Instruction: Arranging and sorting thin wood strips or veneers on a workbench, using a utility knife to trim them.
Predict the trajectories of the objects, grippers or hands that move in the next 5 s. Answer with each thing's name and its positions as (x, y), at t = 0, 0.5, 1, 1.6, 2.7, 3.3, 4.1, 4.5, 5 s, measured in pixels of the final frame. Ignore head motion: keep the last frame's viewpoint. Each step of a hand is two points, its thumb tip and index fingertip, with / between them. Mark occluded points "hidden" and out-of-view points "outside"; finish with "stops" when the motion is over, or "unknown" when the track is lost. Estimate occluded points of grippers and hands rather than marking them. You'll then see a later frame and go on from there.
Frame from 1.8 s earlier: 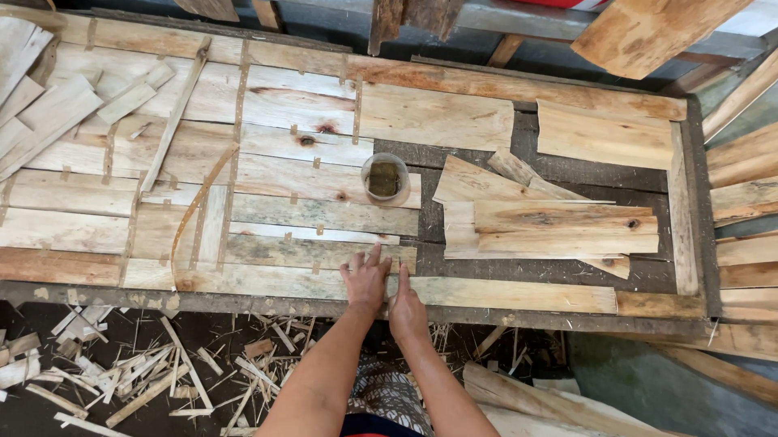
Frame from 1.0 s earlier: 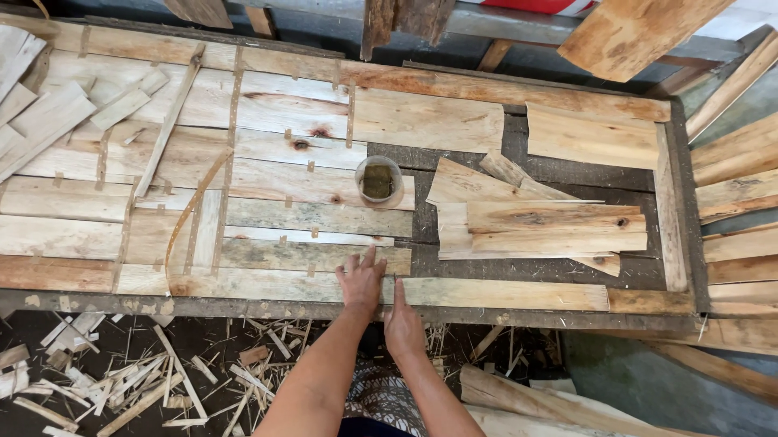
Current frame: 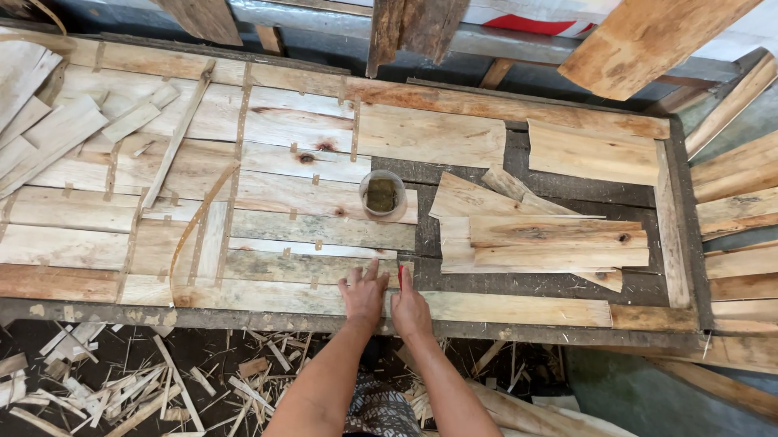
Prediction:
red utility knife: (400, 276) (400, 274) (400, 278) (400, 298) (402, 274) (402, 273) (402, 274) (402, 275) (401, 291)
right hand: (398, 293)/(407, 265) (395, 292)/(407, 264) (396, 301)/(405, 272) (401, 320)/(409, 292) (399, 289)/(410, 262) (398, 288)/(409, 261) (397, 290)/(408, 264) (397, 300)/(408, 270) (398, 318)/(409, 288)

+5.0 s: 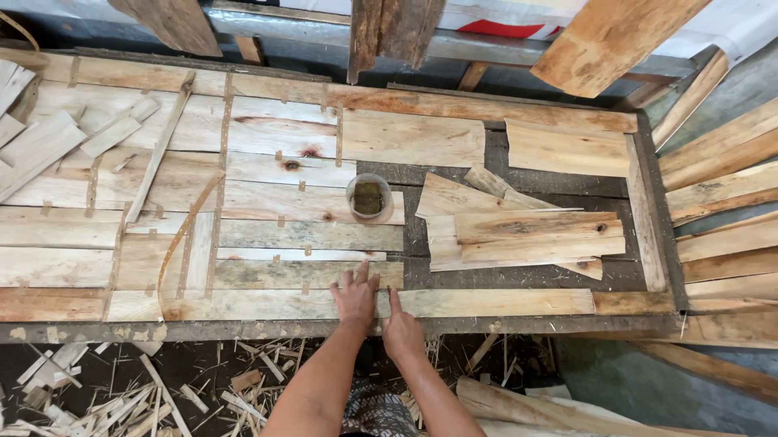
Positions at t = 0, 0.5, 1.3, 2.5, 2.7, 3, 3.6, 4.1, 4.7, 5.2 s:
red utility knife: (389, 290) (394, 278) (391, 273) (393, 293) (398, 295) (420, 269) (413, 257) (413, 256) stops
right hand: (387, 317)/(397, 287) (392, 295)/(401, 268) (389, 290)/(398, 263) (387, 319)/(399, 288) (394, 318)/(406, 287) (411, 279)/(415, 283) (396, 271)/(408, 273) (395, 270)/(407, 272) stops

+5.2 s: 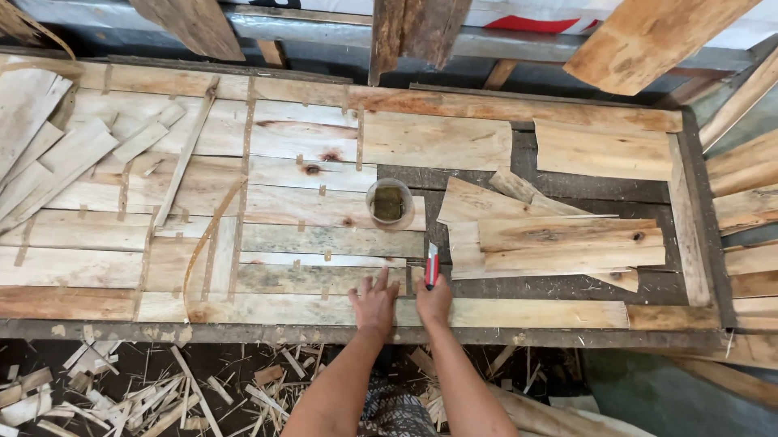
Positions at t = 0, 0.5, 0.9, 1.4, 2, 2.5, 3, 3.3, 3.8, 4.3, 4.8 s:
red utility knife: (432, 267) (437, 304) (420, 307) (414, 313) (409, 332) (408, 305) stops
strip of brown paper tape: (205, 237) (205, 237) (205, 237) (205, 237) (205, 237) (205, 237) (264, 255) (282, 250) (244, 295) (334, 274) (344, 274)
left hand: (390, 297)/(397, 282) (388, 300)/(398, 285) (393, 300)/(397, 284) (381, 310)/(385, 295) (367, 319)/(364, 304) (329, 300)/(327, 297) (274, 262)/(257, 248) (274, 259)/(273, 257) (316, 269)/(318, 269) (329, 273)/(326, 272) (346, 276)/(346, 276)
right hand: (419, 278)/(426, 278) (419, 312)/(429, 308) (417, 301)/(419, 298) (410, 299)/(414, 291) (412, 295)/(418, 290) (374, 289)/(373, 293) (347, 282)/(348, 280) (346, 277)/(347, 276) (339, 261)/(347, 249) (348, 272)/(350, 268) (350, 275)/(355, 270)

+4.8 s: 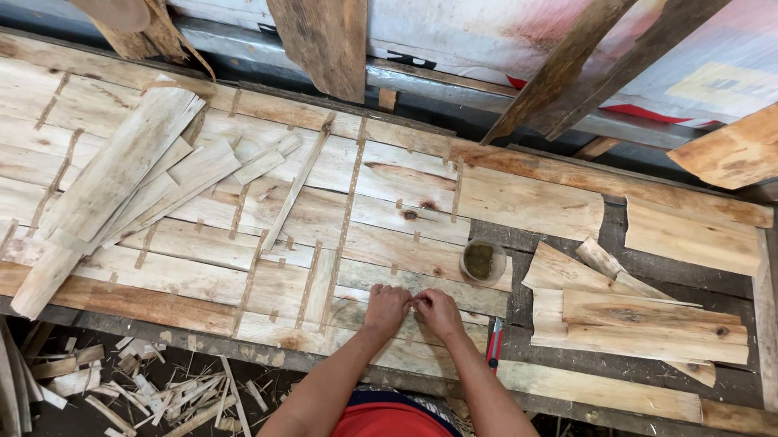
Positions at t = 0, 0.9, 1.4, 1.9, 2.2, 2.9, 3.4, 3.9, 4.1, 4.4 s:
strip of brown paper tape: (413, 301) (423, 277) (390, 295) (405, 291) (404, 290) (410, 282) (402, 285) stops
left hand: (409, 301)/(408, 301) (406, 297)/(417, 279) (440, 289)/(438, 287) (458, 278)/(452, 278) (458, 283)/(453, 286) (474, 266)/(467, 267) (469, 269)/(457, 265) stops
right hand: (415, 302)/(419, 297) (429, 290)/(433, 278) (460, 276)/(463, 275) (475, 273)/(477, 273) (477, 272)/(480, 272) (495, 265)/(508, 257) (470, 268)/(485, 266) stops

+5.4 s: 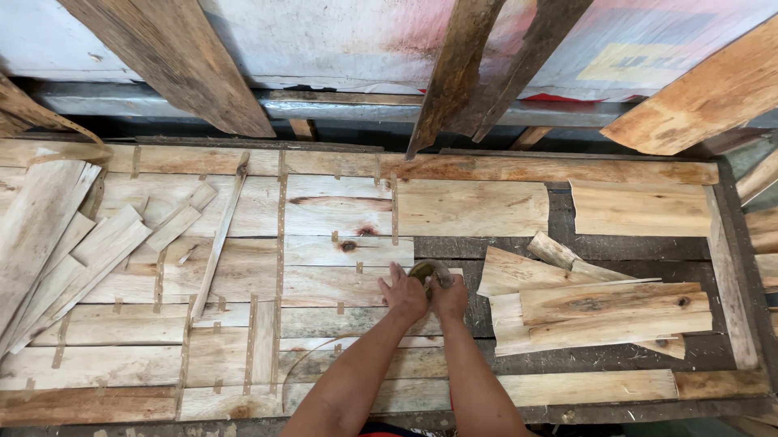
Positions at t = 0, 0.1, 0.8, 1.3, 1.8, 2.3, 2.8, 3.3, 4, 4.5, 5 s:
strip of brown paper tape: (334, 339) (334, 339) (344, 331) (318, 344) (325, 347) (320, 345) (316, 345) (291, 302) (288, 297) (288, 298) (293, 293)
left hand: (422, 288)/(412, 285) (423, 288)/(411, 288) (404, 292)/(400, 293) (372, 302)/(368, 304) (311, 318)/(307, 322) (309, 325)/(307, 331) (289, 317)/(288, 322) (269, 304)/(264, 306) (272, 293)/(267, 294) (273, 294)/(268, 294) (277, 296)/(275, 297)
right hand: (427, 278)/(445, 280) (427, 276)/(446, 280) (441, 269)/(452, 269) (398, 285)/(400, 285) (342, 301)/(343, 303) (323, 300)/(327, 300) (310, 301)/(316, 300) (298, 296)/(303, 297) (295, 294)/(301, 297) (297, 293)/(302, 297) (303, 296)/(308, 296)

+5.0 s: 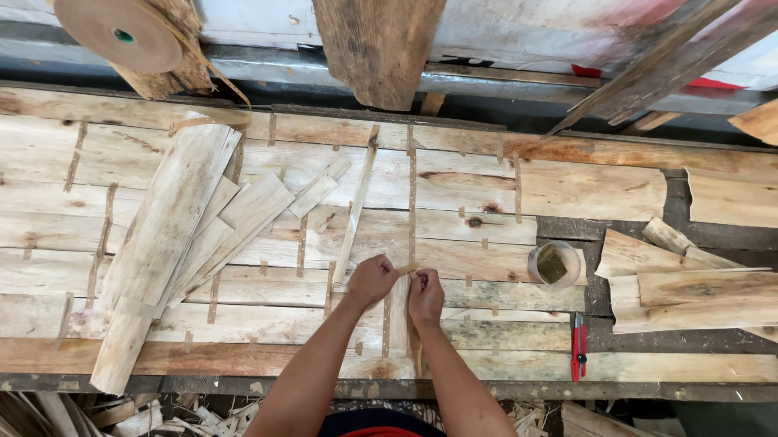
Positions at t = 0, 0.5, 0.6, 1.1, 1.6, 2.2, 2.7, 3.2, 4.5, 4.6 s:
strip of brown paper tape: (407, 269) (404, 273) (405, 273) (404, 273) (405, 272) (405, 273) (416, 332) stops
left hand: (396, 272)/(390, 273) (390, 270)/(381, 273) (389, 272)/(381, 274) (390, 270)/(379, 272) (388, 271)/(379, 271) (388, 271)/(380, 272) (389, 272)/(381, 271) (393, 275)/(383, 276) (387, 294)/(384, 295) (387, 295)/(385, 295)
right hand: (416, 273)/(419, 273) (413, 272)/(416, 274) (411, 272)/(416, 275) (411, 272)/(416, 275) (416, 270)/(419, 275) (408, 270)/(421, 276) (402, 272)/(422, 276) (400, 270)/(425, 273) (406, 271)/(425, 272) (414, 269)/(426, 271)

